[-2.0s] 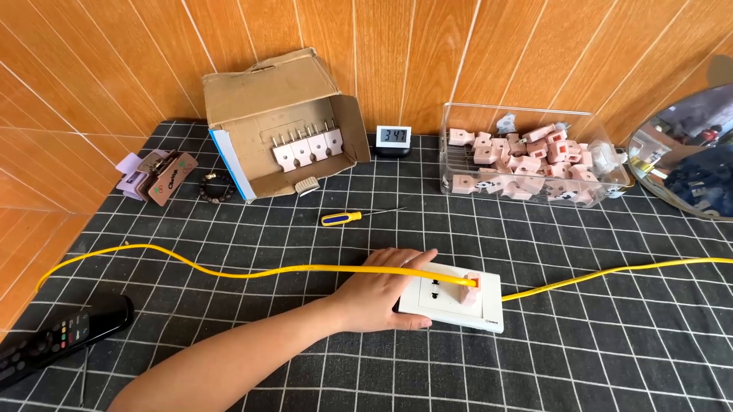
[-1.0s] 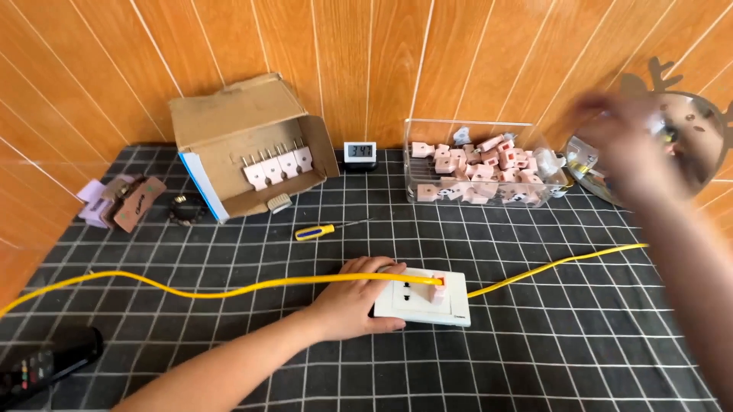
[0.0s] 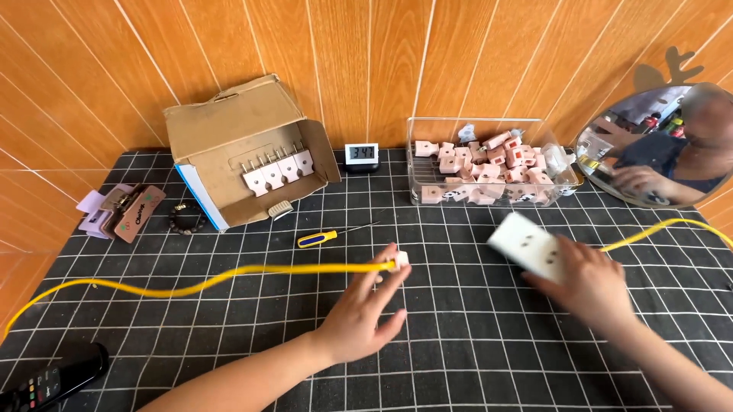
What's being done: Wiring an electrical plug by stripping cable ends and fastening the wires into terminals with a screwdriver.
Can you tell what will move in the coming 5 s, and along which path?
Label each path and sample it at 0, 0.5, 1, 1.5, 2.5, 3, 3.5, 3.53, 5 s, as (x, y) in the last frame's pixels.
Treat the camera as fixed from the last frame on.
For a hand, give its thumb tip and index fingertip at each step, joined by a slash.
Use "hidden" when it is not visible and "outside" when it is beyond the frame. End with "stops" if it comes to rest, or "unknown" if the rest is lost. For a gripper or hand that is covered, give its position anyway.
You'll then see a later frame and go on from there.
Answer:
white power strip: (536, 251) (559, 251) stops
yellow and blue screwdriver: (330, 235) (330, 235) (330, 235) (345, 236) (381, 279) (376, 271) stops
yellow cable: (195, 288) (201, 299) (224, 286) (246, 314) (249, 304) (247, 298) stops
pink plug body: (400, 261) (412, 268) (441, 257) (456, 257) (444, 266) (437, 264) stops
left hand: (407, 315)/(409, 268) (413, 327)/(420, 279) (399, 322)/(409, 304) (333, 250)/(347, 232) (375, 287)/(390, 275) (371, 279)/(385, 270) (372, 276)/(379, 269) (371, 277)/(378, 271) (369, 269)/(377, 261)
right hand: (527, 282)/(556, 240) (432, 260)/(407, 282) (453, 258)/(432, 257) (471, 246)/(439, 242) (458, 257)/(428, 249) (440, 261)/(427, 247) stops

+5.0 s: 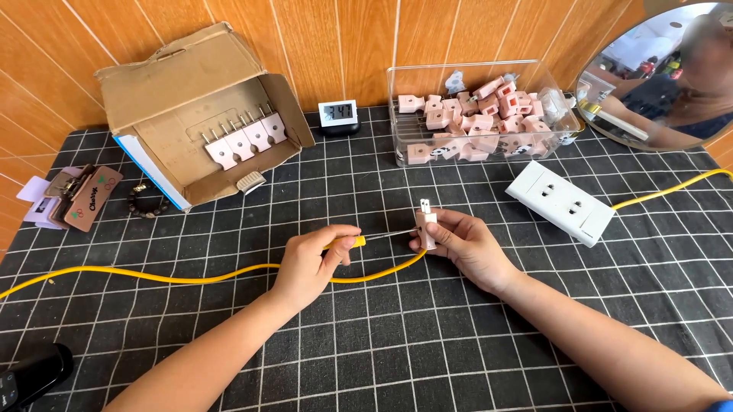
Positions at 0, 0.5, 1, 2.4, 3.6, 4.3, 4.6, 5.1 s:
yellow and blue screwdriver: (359, 240) (360, 238) (362, 235) (361, 239) (365, 248) (360, 236) (373, 245) (369, 252)
left hand: (352, 240)/(360, 230) (357, 242)/(363, 222) (356, 240)/(364, 225) (355, 237)/(363, 233) (367, 252)/(374, 238) (358, 247)/(372, 231) (367, 257)/(383, 241) (365, 262)/(382, 248)

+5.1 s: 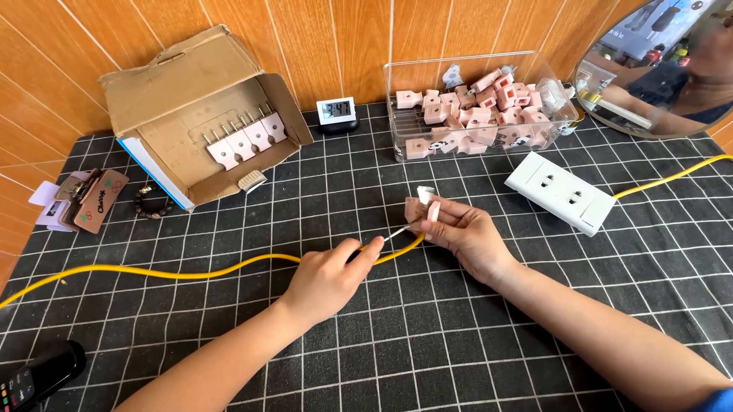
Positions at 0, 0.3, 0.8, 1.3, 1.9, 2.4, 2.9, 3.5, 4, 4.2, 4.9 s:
yellow and blue screwdriver: (369, 247) (369, 241) (364, 246) (369, 257) (356, 241) (355, 224) (365, 231) (366, 233) (364, 229) stops
yellow cable: (213, 275) (200, 269) (195, 264) (195, 264) (218, 270) (216, 269) (217, 263) (219, 258) (221, 257) stops
pink plug body: (432, 212) (419, 212) (455, 199) (448, 193) stops
pink plug cover half: (425, 196) (438, 208) (477, 193) (471, 193) stops
metal plug prong: hidden (404, 211) (394, 235) (394, 235) (433, 209) (428, 210) (428, 217) (421, 208) (422, 206) (419, 196) (418, 202)
left hand: (366, 257)/(382, 242) (370, 248)/(375, 231) (377, 256)/(365, 242) (378, 263)/(372, 253) (373, 248)/(362, 239) (361, 231)/(363, 217) (366, 238)/(368, 216) (370, 241)/(371, 224) (364, 239)/(370, 221) (361, 236)/(370, 221) (357, 238)/(365, 223)
right hand: (421, 227)/(422, 197) (427, 220)/(422, 198) (452, 201)/(452, 181) (404, 255)/(406, 221) (435, 211)/(432, 205) (438, 206)/(433, 204) (437, 211)/(433, 202) (426, 217)/(427, 208) (427, 210)/(428, 205) (431, 208)/(428, 205) (436, 214)/(425, 209)

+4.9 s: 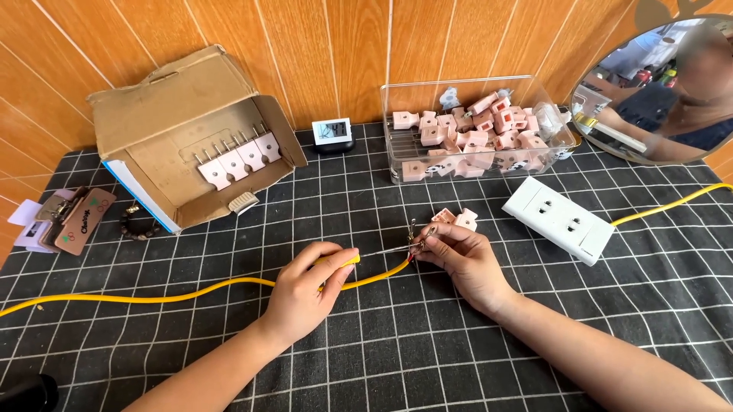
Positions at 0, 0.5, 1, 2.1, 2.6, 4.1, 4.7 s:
yellow and blue screwdriver: (352, 260) (352, 263) (352, 258) (363, 296) (355, 268) (354, 265) (346, 268)
metal plug prong: (412, 232) (411, 234) (413, 233) (413, 213) stops
left hand: (349, 268)/(357, 252) (345, 262)/(355, 255) (353, 266)/(360, 251) (366, 300)/(361, 290) (356, 276)/(361, 259) (353, 270)/(361, 255) (341, 262)/(350, 254)

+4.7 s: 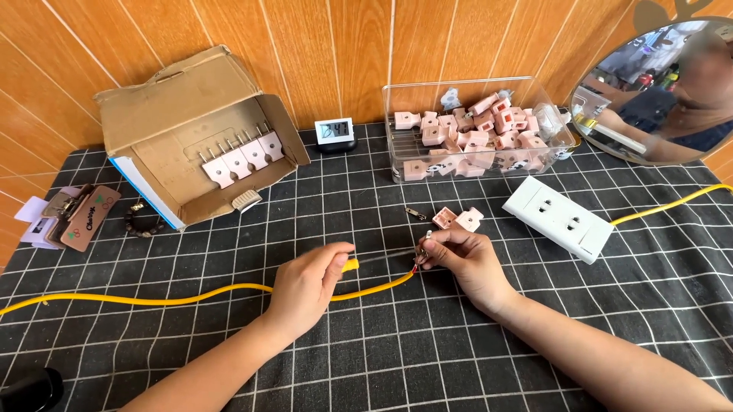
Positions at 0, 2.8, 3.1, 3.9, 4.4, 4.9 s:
yellow and blue screwdriver: (349, 264) (352, 230) (362, 236) (388, 279) (401, 299) (406, 300)
yellow cable: (214, 291) (176, 231) stops
pink plug cover half: (468, 220) (468, 220) (468, 220) (440, 241) (434, 266) (435, 275)
metal plug prong: (424, 244) (379, 210) (389, 216) (413, 248) (430, 264) (433, 265)
left hand: (345, 258)/(353, 250) (372, 219)/(377, 210) (382, 229)/(385, 223) (403, 244)/(408, 242) (414, 265)/(420, 260) (406, 262)/(420, 262)
right hand: (425, 242)/(420, 242) (716, 32)/outside (618, 86)/(634, 46) (447, 234)/(421, 242) (424, 278)/(434, 289) (420, 273)/(441, 292)

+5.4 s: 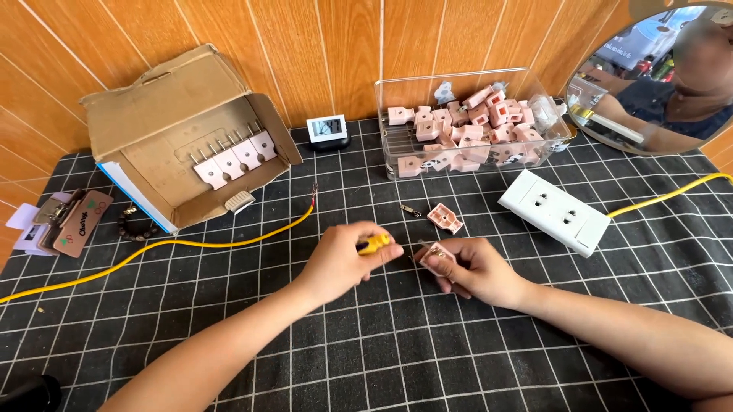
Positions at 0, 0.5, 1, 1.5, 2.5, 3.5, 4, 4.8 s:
yellow and blue screwdriver: (379, 241) (388, 227) (396, 250) (389, 253) (394, 268) (398, 272) (403, 270) (405, 272)
pink plug cover half: (438, 259) (447, 244) (445, 243) (441, 242) (436, 249) stops
metal plug prong: (435, 253) (446, 236) (445, 236) (441, 234) (432, 242) stops
left hand: (398, 251)/(394, 243) (387, 234)/(392, 219) (388, 253)/(404, 244) (391, 260)/(389, 250) (397, 276)/(399, 263) (403, 278)/(387, 280) (398, 282)/(405, 279) (399, 281)/(411, 279)
right hand: (427, 257)/(433, 278) (436, 239)/(429, 254) (436, 240)/(435, 256) (434, 241)/(428, 253) (427, 252)/(429, 264) (425, 250)/(440, 273) (423, 252)/(441, 274) (425, 250)/(446, 274)

